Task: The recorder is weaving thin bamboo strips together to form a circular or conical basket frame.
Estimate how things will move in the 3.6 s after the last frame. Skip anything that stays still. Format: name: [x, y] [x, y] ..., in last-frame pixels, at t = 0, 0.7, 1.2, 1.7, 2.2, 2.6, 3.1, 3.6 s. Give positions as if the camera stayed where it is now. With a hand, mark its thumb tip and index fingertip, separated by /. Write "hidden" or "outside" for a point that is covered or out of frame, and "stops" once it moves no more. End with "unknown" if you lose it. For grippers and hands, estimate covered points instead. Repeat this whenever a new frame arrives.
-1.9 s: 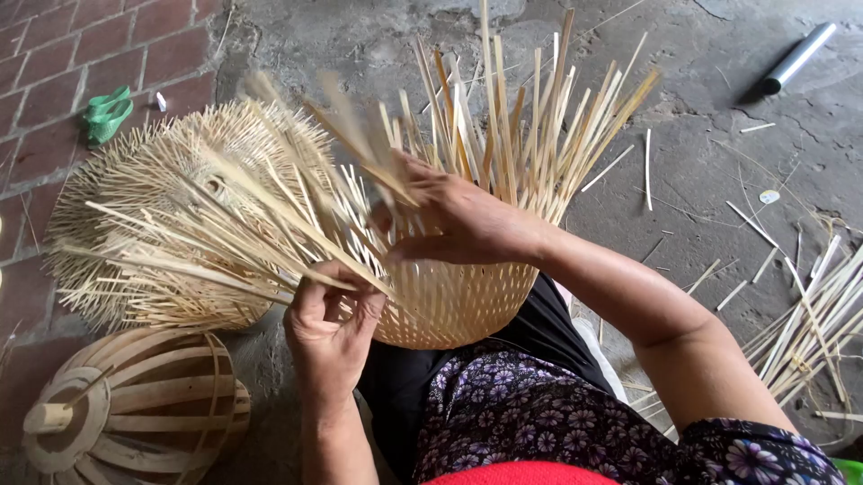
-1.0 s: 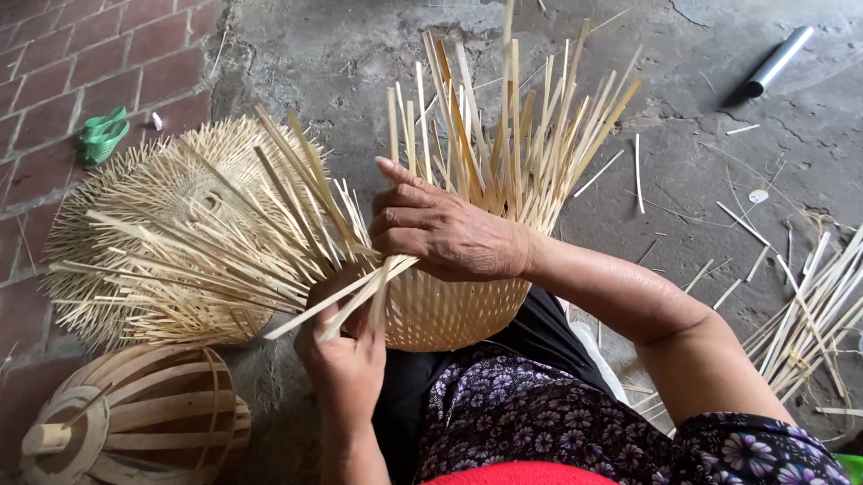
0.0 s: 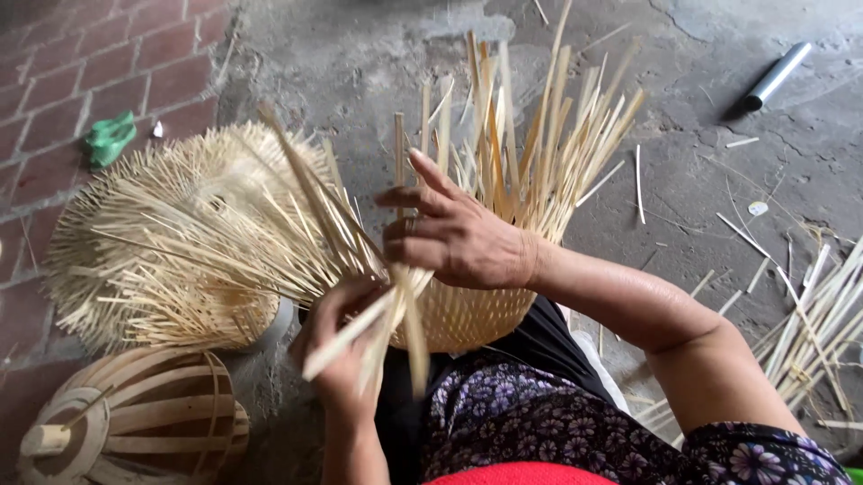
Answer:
left hand: [382, 294]/[364, 278] [374, 275]/[344, 241] [376, 285]/[336, 235] [369, 300]/[363, 300] [379, 281]/[373, 273] [383, 290]/[378, 281] [384, 284]/[378, 284] [385, 289]/[371, 295]
right hand: [397, 254]/[382, 254] [428, 250]/[414, 243] [417, 242]/[406, 231] [413, 234]/[397, 209] [408, 234]/[408, 227] [411, 240]/[386, 217] [399, 260]/[399, 239] [380, 252]/[361, 227]

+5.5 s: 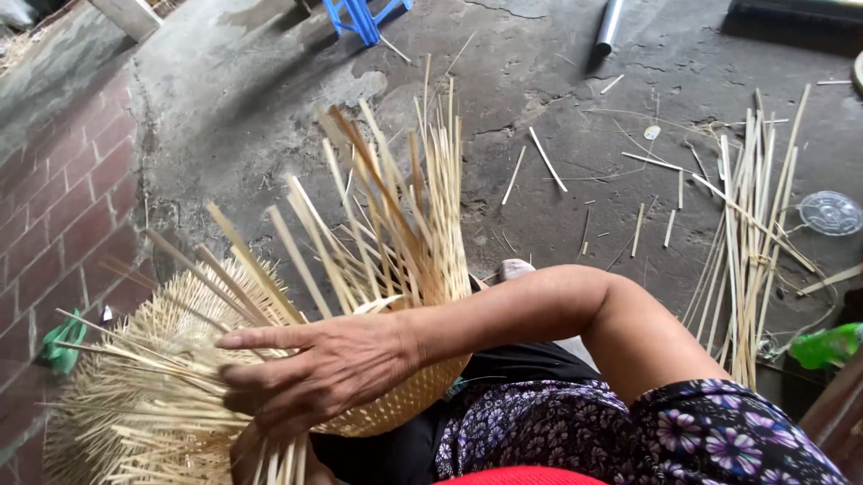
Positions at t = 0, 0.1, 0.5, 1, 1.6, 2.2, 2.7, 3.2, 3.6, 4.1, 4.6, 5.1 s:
partly woven bamboo basket with long loose strips: [371, 350] [372, 356] [380, 353] [359, 357] [366, 361] [362, 369] [365, 369] [365, 365] [377, 352] [372, 359] [379, 356] [366, 364]
right hand: [299, 413]/[251, 436] [302, 403]/[254, 422] [306, 397]/[283, 362] [303, 394]/[283, 417] [329, 359]/[298, 389] [328, 350]/[297, 384] [327, 379]/[295, 399] [322, 380]/[307, 395] [303, 394]/[308, 371] [312, 390]/[292, 410] [305, 399]/[303, 377] [325, 375]/[295, 431]

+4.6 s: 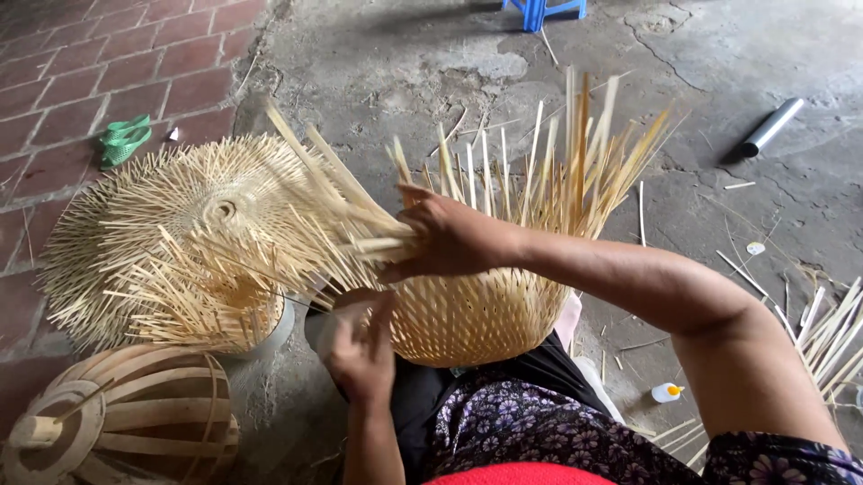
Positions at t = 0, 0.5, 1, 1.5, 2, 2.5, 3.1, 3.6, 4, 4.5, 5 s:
left hand: [382, 299]/[369, 308] [371, 302]/[370, 290] [403, 307]/[378, 317] [382, 282]/[357, 266] [373, 295]/[376, 302] [366, 298]/[368, 290] [356, 296]/[346, 281] [376, 278]/[363, 268] [401, 280]/[389, 280] [403, 284]/[392, 260] [407, 278]/[399, 274]
right hand: [391, 279]/[393, 262] [419, 270]/[374, 299] [396, 265]/[408, 243] [395, 278]/[383, 285] [388, 279]/[392, 260] [384, 276]/[382, 273] [394, 291]/[375, 268] [400, 277]/[399, 258] [408, 268]/[398, 252] [410, 283]/[388, 266] [419, 271]/[403, 242]

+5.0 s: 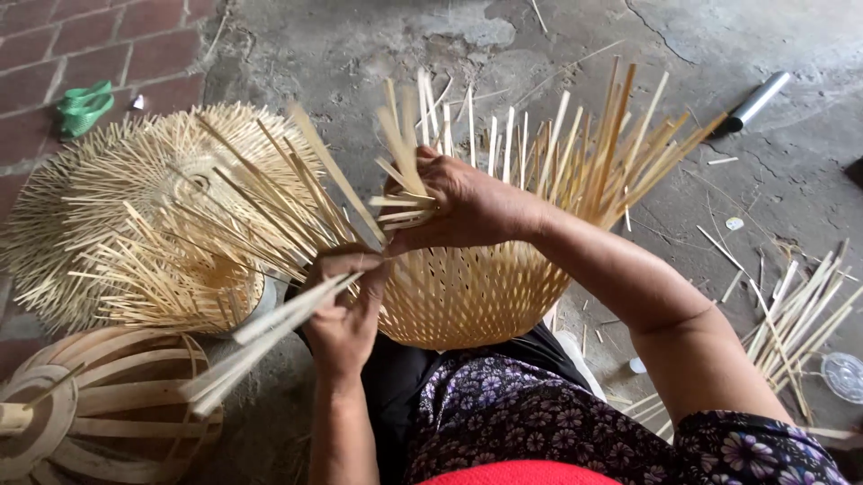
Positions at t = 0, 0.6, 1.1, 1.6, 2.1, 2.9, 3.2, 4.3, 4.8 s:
partly woven bamboo basket with long loose strips: [461, 264] [447, 270] [459, 269] [454, 272] [451, 275] [452, 281] [450, 279] [450, 281] [442, 284]
left hand: [388, 263]/[379, 260] [393, 245]/[384, 222] [369, 259]/[362, 253] [372, 280]/[370, 285] [378, 275]/[362, 266] [381, 277]/[367, 264] [381, 289]/[377, 285] [391, 285]/[372, 274] [372, 265]/[371, 263]
right hand: [400, 256]/[383, 224] [404, 255]/[399, 238] [398, 298]/[367, 287] [387, 253]/[373, 220] [401, 288]/[394, 272] [414, 279]/[407, 265] [394, 252]/[391, 233] [412, 269]/[405, 259] [412, 260]/[417, 248]

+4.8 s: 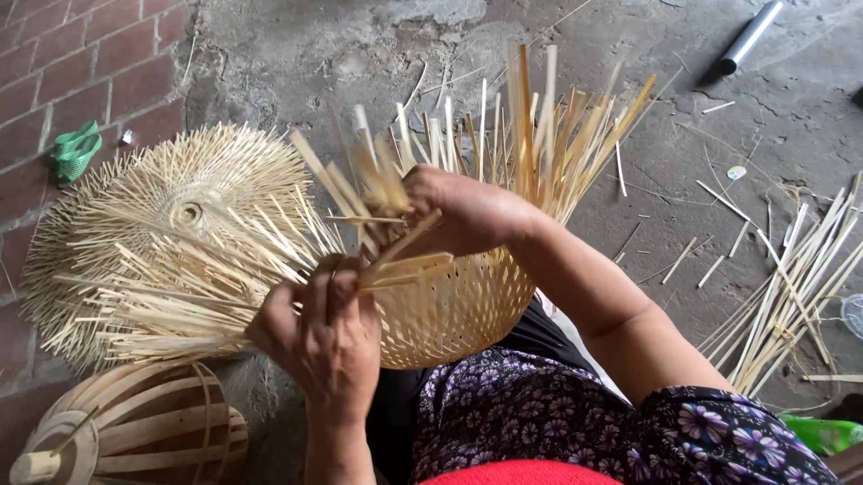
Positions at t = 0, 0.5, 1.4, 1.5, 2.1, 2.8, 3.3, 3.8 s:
left hand: [357, 270]/[353, 270] [378, 282]/[367, 274] [389, 283]/[353, 233] [383, 279]/[354, 234] [385, 283]/[365, 279] [378, 291]/[361, 245] [369, 291]/[343, 278] [379, 286]/[373, 278]
right hand: [398, 258]/[403, 244] [391, 263]/[389, 243] [394, 270]/[374, 262] [393, 270]/[376, 258] [397, 268]/[379, 230] [392, 286]/[389, 270] [381, 274]/[382, 252] [389, 256]/[400, 234]

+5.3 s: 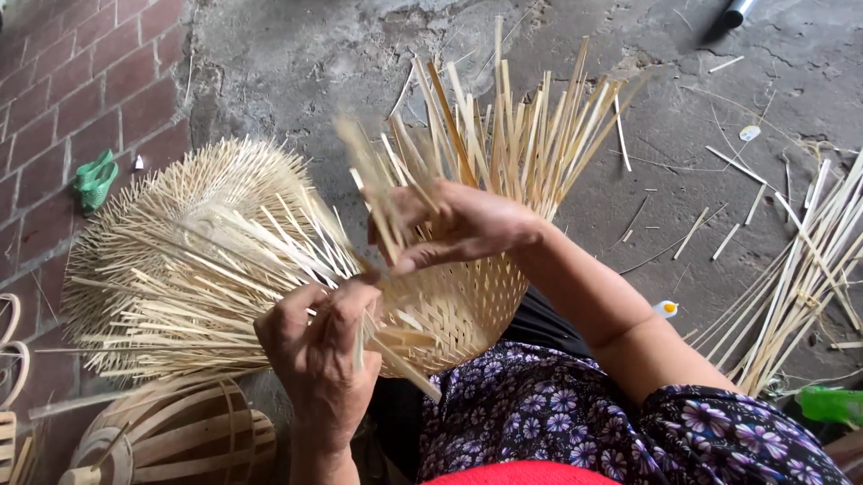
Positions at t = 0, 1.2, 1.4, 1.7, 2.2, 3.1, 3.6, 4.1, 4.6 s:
left hand: [372, 303]/[369, 296] [370, 300]/[364, 293] [368, 302]/[365, 294] [353, 297]/[354, 290] [356, 294]/[349, 269] [335, 289]/[336, 285] [350, 308]/[323, 289] [374, 295]/[353, 271] [370, 293]/[367, 281]
right hand: [386, 272]/[381, 254] [371, 284]/[387, 252] [372, 262]/[357, 233] [379, 245]/[379, 242] [382, 241]/[382, 228] [372, 292]/[358, 270] [377, 323]/[361, 308] [393, 284]/[387, 263] [382, 271]/[375, 260]

